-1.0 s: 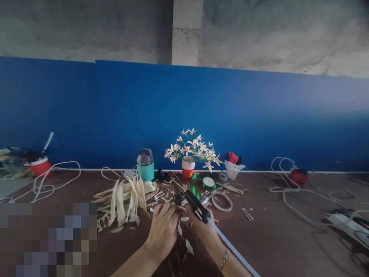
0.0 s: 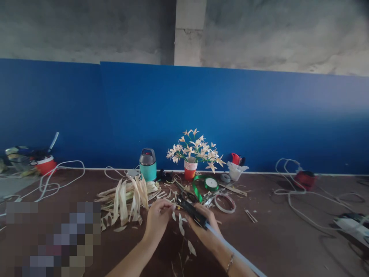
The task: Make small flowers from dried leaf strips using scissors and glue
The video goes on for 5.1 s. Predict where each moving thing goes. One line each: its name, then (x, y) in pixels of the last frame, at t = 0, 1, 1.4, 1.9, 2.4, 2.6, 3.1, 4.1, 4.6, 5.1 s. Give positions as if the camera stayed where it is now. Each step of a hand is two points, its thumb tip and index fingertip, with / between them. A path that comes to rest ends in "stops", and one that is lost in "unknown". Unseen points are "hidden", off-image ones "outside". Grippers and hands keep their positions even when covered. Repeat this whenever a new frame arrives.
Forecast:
black hot glue gun: (193, 213) (190, 215) (190, 215) (190, 215) (192, 216) (193, 217) (224, 213) (228, 217) stops
left hand: (173, 205)/(174, 211) (174, 206)/(174, 211) (174, 206)/(174, 211) (174, 206)/(175, 211) (172, 209)/(174, 213) (171, 205)/(172, 210) (171, 203)/(171, 208) (174, 207)/(174, 212) (175, 207)/(175, 213) (176, 212)/(175, 217)

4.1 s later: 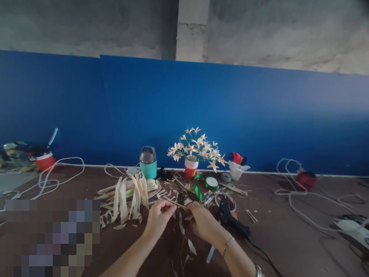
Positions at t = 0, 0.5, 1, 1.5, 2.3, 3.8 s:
small dried leaf petal: (188, 219) hidden hidden hidden hidden (181, 204)
left hand: (175, 206)/(175, 211) (175, 206)/(175, 211) (176, 210)/(175, 215) (175, 216)/(176, 218) (175, 217)/(177, 218) (182, 210)/(181, 215)
right hand: (195, 222)/(187, 215) (191, 219)/(188, 218) (188, 209)/(183, 211) (185, 209)/(180, 209) (186, 208)/(181, 209) (184, 209)/(180, 203)

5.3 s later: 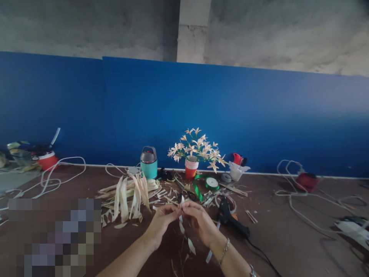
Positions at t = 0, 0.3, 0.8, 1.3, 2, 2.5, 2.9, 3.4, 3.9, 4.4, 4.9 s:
black hot glue gun: (229, 218) (229, 218) (226, 214) (223, 212) (190, 219) (191, 220) (192, 220) (192, 221) (191, 223) (191, 224) (206, 208)
small dried leaf petal: (182, 202) (182, 200) (180, 199) (179, 198) (177, 196) (178, 197) (179, 197) (179, 197) (179, 198) (179, 199) (175, 195)
right hand: (184, 211)/(185, 211) (184, 211)/(184, 209) (205, 207)/(202, 204) (237, 226)/(230, 211) (189, 224)/(188, 224) (190, 224)/(189, 226) (192, 227)/(189, 225) (195, 227)/(191, 225) (192, 229)/(191, 226) (193, 228)/(191, 227) (199, 212)/(199, 210)

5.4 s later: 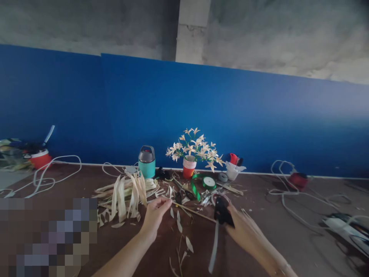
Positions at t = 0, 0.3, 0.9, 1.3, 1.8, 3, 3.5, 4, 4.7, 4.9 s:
small dried leaf petal: (170, 192) (171, 192) (174, 195) (177, 197) hidden hidden hidden hidden (177, 198) (178, 198)
small dried leaf petal: (189, 244) (189, 244) hidden hidden hidden (180, 201) (182, 202) (182, 204) (181, 201) (182, 200)
left hand: (173, 201)/(172, 205) (173, 201)/(172, 205) (175, 203)/(174, 208) (178, 206)/(176, 212) (178, 208)/(177, 213) (178, 208)/(177, 213) (181, 209)/(179, 211) (178, 210)/(179, 208) (174, 206)/(175, 207) (174, 207)/(176, 207)
right hand: (229, 225)/(223, 215) (228, 223)/(221, 213) (187, 217)/(184, 219) (181, 201)/(181, 203) (181, 202)/(181, 204) (184, 199)/(184, 198) (185, 198)/(185, 204) (184, 199)/(184, 204) (179, 205)/(178, 211) (179, 205)/(177, 211)

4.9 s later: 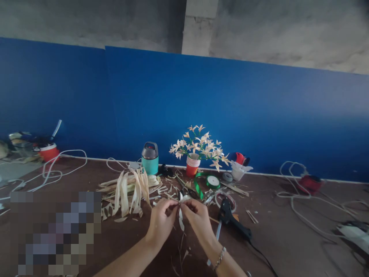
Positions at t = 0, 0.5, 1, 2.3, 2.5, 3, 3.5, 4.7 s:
small dried leaf petal: (184, 199) (185, 200) (183, 200) (182, 206) (182, 206) (183, 204) hidden hidden
left hand: (177, 205)/(179, 206) (176, 206)/(179, 207) (176, 205)/(177, 206) (183, 205)/(181, 214) (182, 205)/(181, 216) (183, 207)/(181, 213) stops

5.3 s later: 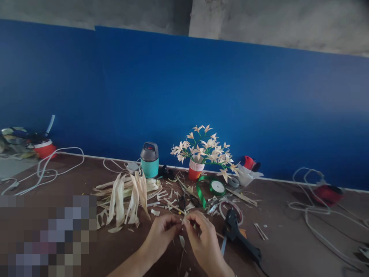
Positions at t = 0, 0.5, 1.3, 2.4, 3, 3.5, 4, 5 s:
left hand: (184, 225)/(184, 232) (182, 222)/(182, 228) (186, 228)/(186, 224) (182, 225)/(182, 229) (184, 226)/(184, 231) (183, 228)/(182, 227) (184, 226)/(182, 229) (184, 225)/(186, 231)
right hand: (188, 222)/(186, 228) (186, 220)/(185, 219) (186, 216)/(188, 229) (184, 219)/(185, 229) (185, 219)/(184, 229) (185, 218)/(185, 227) stops

